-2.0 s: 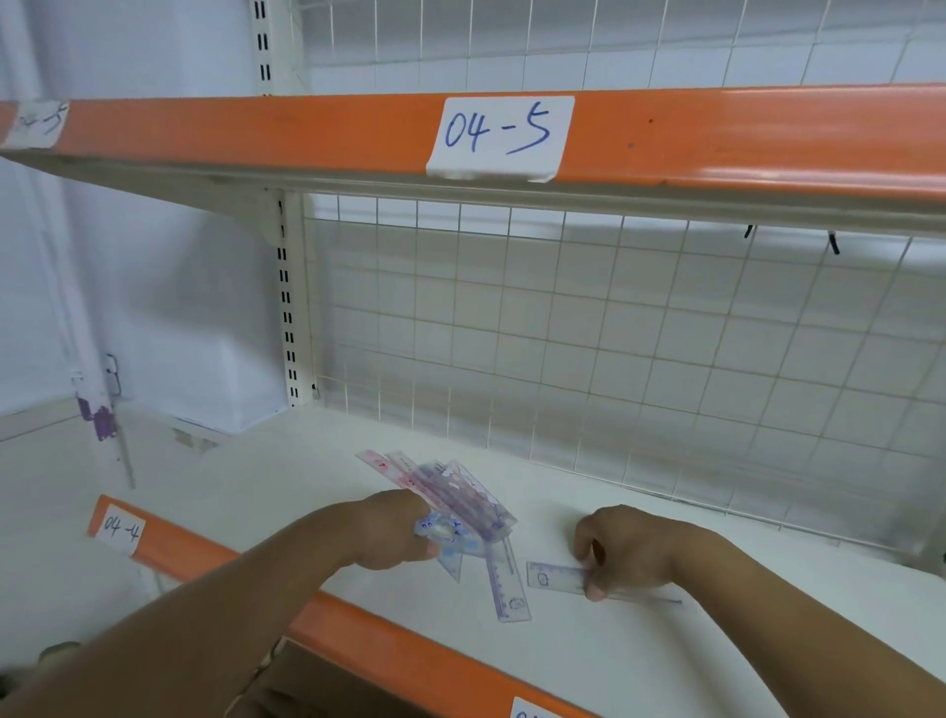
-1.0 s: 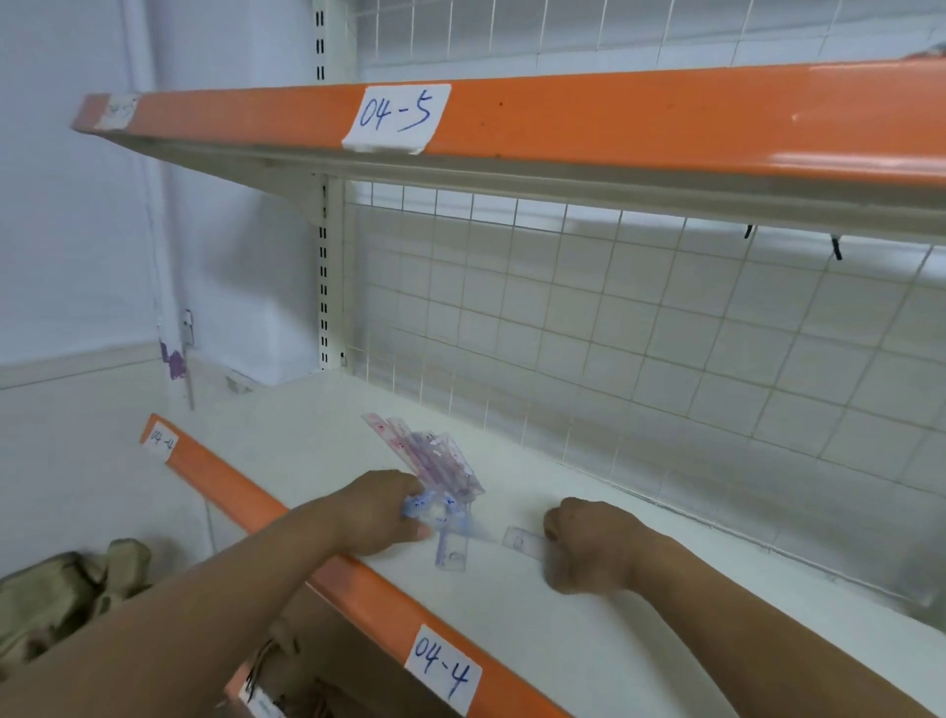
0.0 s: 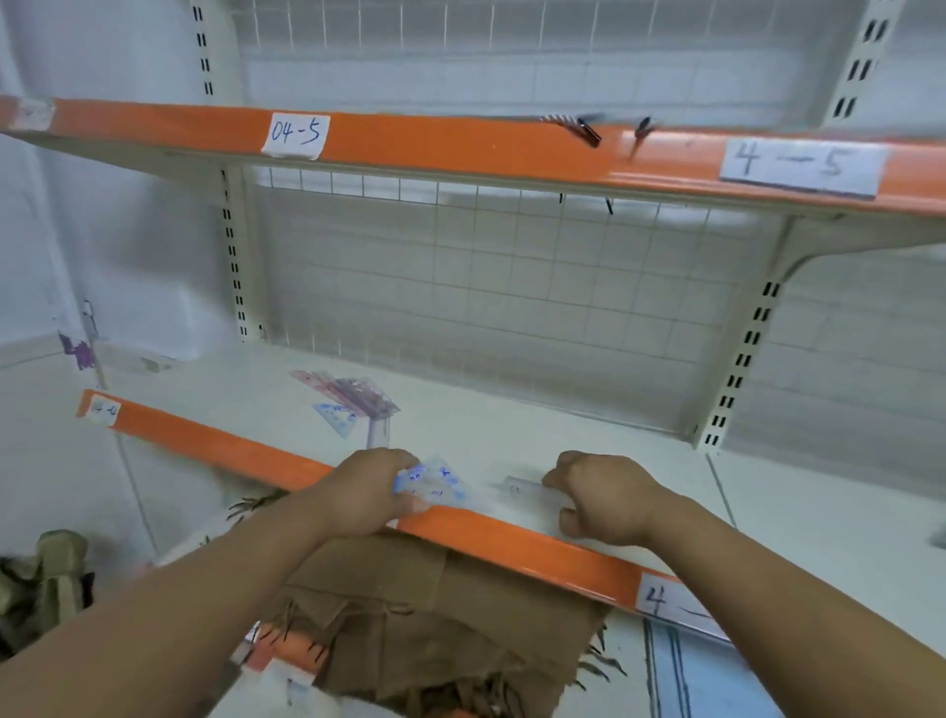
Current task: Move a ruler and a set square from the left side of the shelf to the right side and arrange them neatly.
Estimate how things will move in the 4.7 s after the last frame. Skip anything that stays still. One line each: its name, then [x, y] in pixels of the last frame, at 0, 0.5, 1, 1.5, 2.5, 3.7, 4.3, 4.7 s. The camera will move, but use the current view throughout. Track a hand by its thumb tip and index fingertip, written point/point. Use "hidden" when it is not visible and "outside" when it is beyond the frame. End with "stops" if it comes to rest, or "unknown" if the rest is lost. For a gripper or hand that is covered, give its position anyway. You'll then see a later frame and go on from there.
clear set square with blue pattern: [433, 483] [595, 538] outside outside outside outside stops
clear straight ruler: [550, 496] [784, 593] outside outside outside outside outside outside
left hand: [428, 497]/[415, 452] [592, 561]/[564, 502] outside/[914, 640] outside outside outside outside outside
right hand: [555, 505]/[543, 481] [774, 592]/[741, 554] outside outside outside outside outside outside

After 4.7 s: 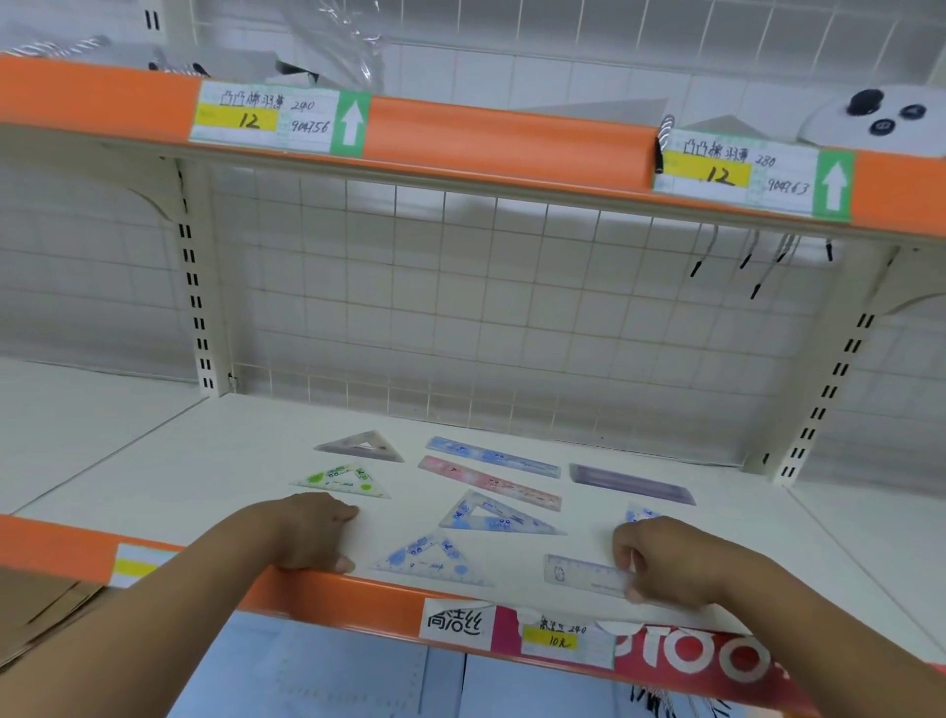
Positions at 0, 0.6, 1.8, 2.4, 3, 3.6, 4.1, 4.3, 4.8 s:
clear set square with blue pattern: [432, 558] [432, 558] [432, 558] [432, 558] [432, 558] [432, 558] [419, 550] [413, 550] [407, 550]
clear straight ruler: [616, 580] [616, 578] [632, 480] [629, 481] [621, 478] [633, 482] stops
left hand: [359, 557]/[360, 492] [360, 555]/[363, 491] [466, 523]/[449, 495] [430, 509]/[424, 494] [410, 521]/[399, 503] [355, 537]/[357, 524] [360, 538]/[359, 523] stops
right hand: [621, 589]/[622, 570] [634, 591]/[621, 571] [644, 494]/[638, 482] [641, 484]/[632, 478] [617, 477]/[598, 463] [445, 562]/[450, 528] [405, 579]/[440, 540] [395, 564]/[434, 543] [401, 562]/[432, 535]

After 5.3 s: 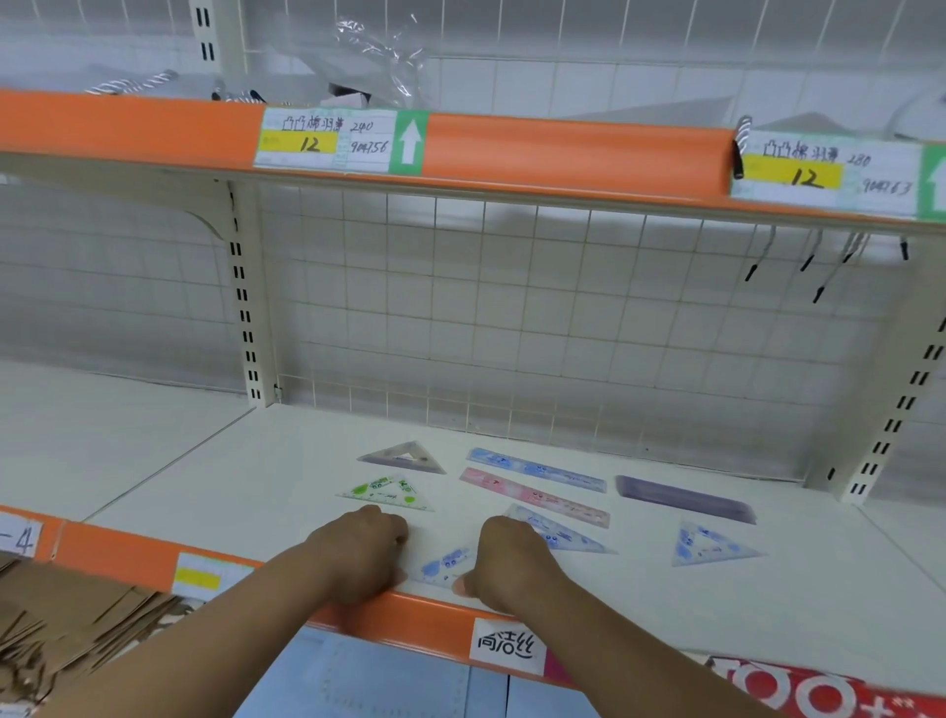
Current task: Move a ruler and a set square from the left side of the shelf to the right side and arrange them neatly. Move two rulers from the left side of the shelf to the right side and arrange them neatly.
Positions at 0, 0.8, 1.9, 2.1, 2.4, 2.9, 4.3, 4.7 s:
clear set square with blue pattern: [457, 565] [464, 565] [598, 546] [650, 545] [693, 538] stops
left hand: [404, 562]/[408, 536] [405, 565]/[408, 535] [509, 556]/[494, 527] [547, 558]/[525, 531] [576, 562]/[555, 536] [570, 558]/[548, 534] [462, 528]/[445, 528] [272, 535]/[257, 535]
right hand: [452, 582]/[483, 557] [462, 579]/[488, 544] [611, 560]/[621, 531] [661, 564]/[673, 548] [709, 553]/[710, 523] [707, 554]/[699, 519] [542, 532]/[554, 537] [351, 531]/[382, 542]

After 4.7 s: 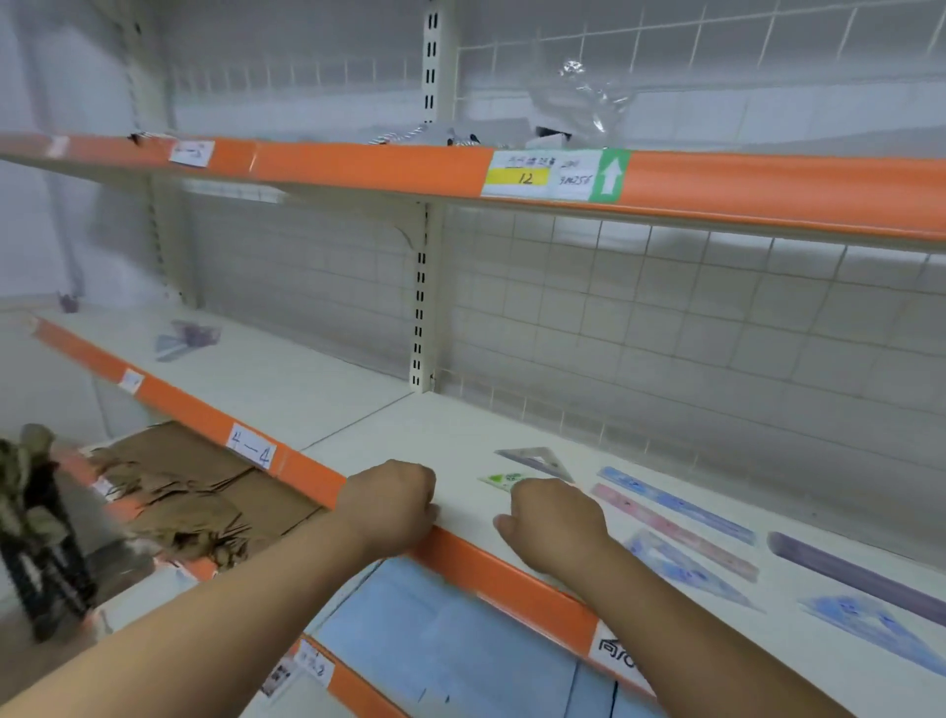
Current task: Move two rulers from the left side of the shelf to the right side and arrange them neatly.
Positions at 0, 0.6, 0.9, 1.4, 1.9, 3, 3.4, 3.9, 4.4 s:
left hand: [431, 493]/[418, 491] [205, 429]/[190, 437] [168, 397]/[160, 403] [139, 345]/[138, 347] [122, 319]/[125, 323] [153, 326]/[161, 329] [152, 326]/[159, 330] [150, 342]/[170, 330] [142, 343]/[156, 337]
right hand: [493, 507]/[519, 523] [268, 434]/[278, 443] [215, 407]/[218, 413] [179, 351]/[196, 357] [170, 325]/[167, 328] [181, 342]/[196, 349] [171, 346]/[194, 345] [175, 342]/[187, 338] [200, 341]/[209, 340]

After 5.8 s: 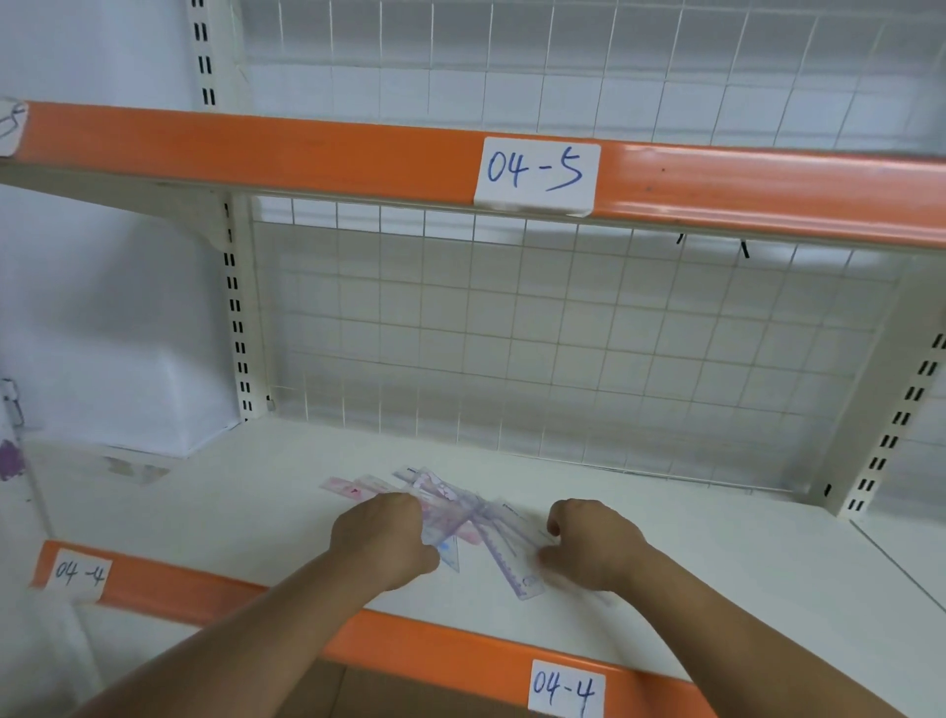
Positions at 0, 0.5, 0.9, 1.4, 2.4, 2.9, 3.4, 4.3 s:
clear straight ruler: [544, 548] [632, 572] [809, 617] outside outside outside outside outside
clear straight ruler: [435, 527] [507, 538] [660, 575] outside outside outside outside outside
left hand: [420, 541]/[402, 541] [498, 551]/[479, 552] [662, 589]/[639, 585] outside outside outside outside outside
right hand: [541, 541]/[549, 524] [622, 564]/[634, 549] [798, 609]/[807, 592] outside outside outside outside outside

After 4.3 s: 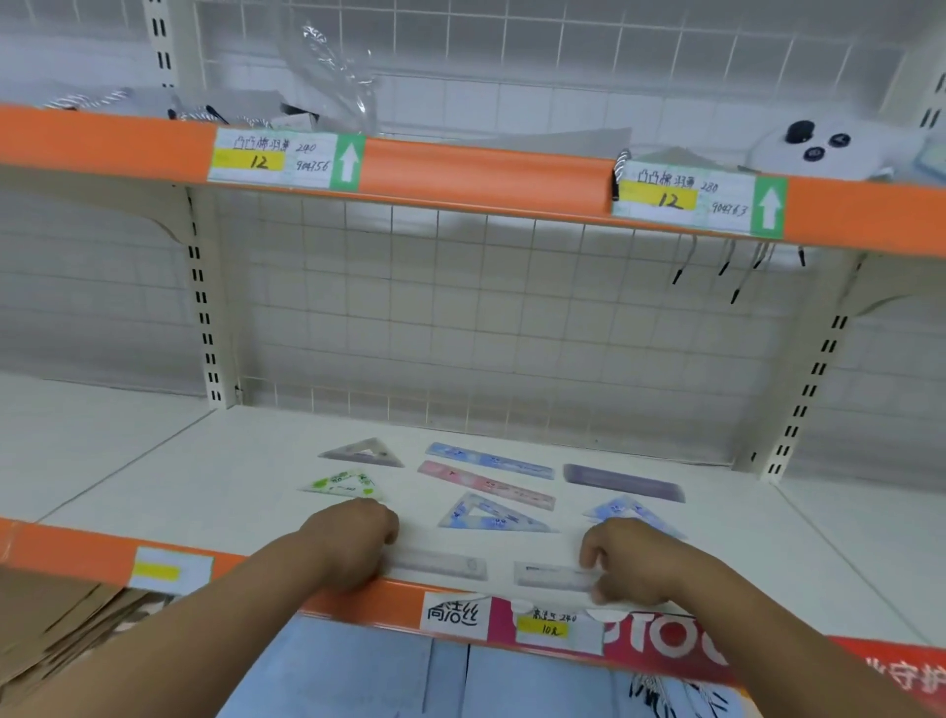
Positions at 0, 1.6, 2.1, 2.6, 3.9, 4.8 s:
clear straight ruler: [582, 579] [578, 561] [620, 509] [624, 480] stops
left hand: [373, 542]/[395, 527] [367, 557]/[372, 533] unknown
right hand: [588, 591]/[576, 559] [585, 572]/[574, 548] [623, 514]/[629, 501] [631, 487]/[622, 478] [624, 483]/[616, 482] [452, 563]/[452, 539]

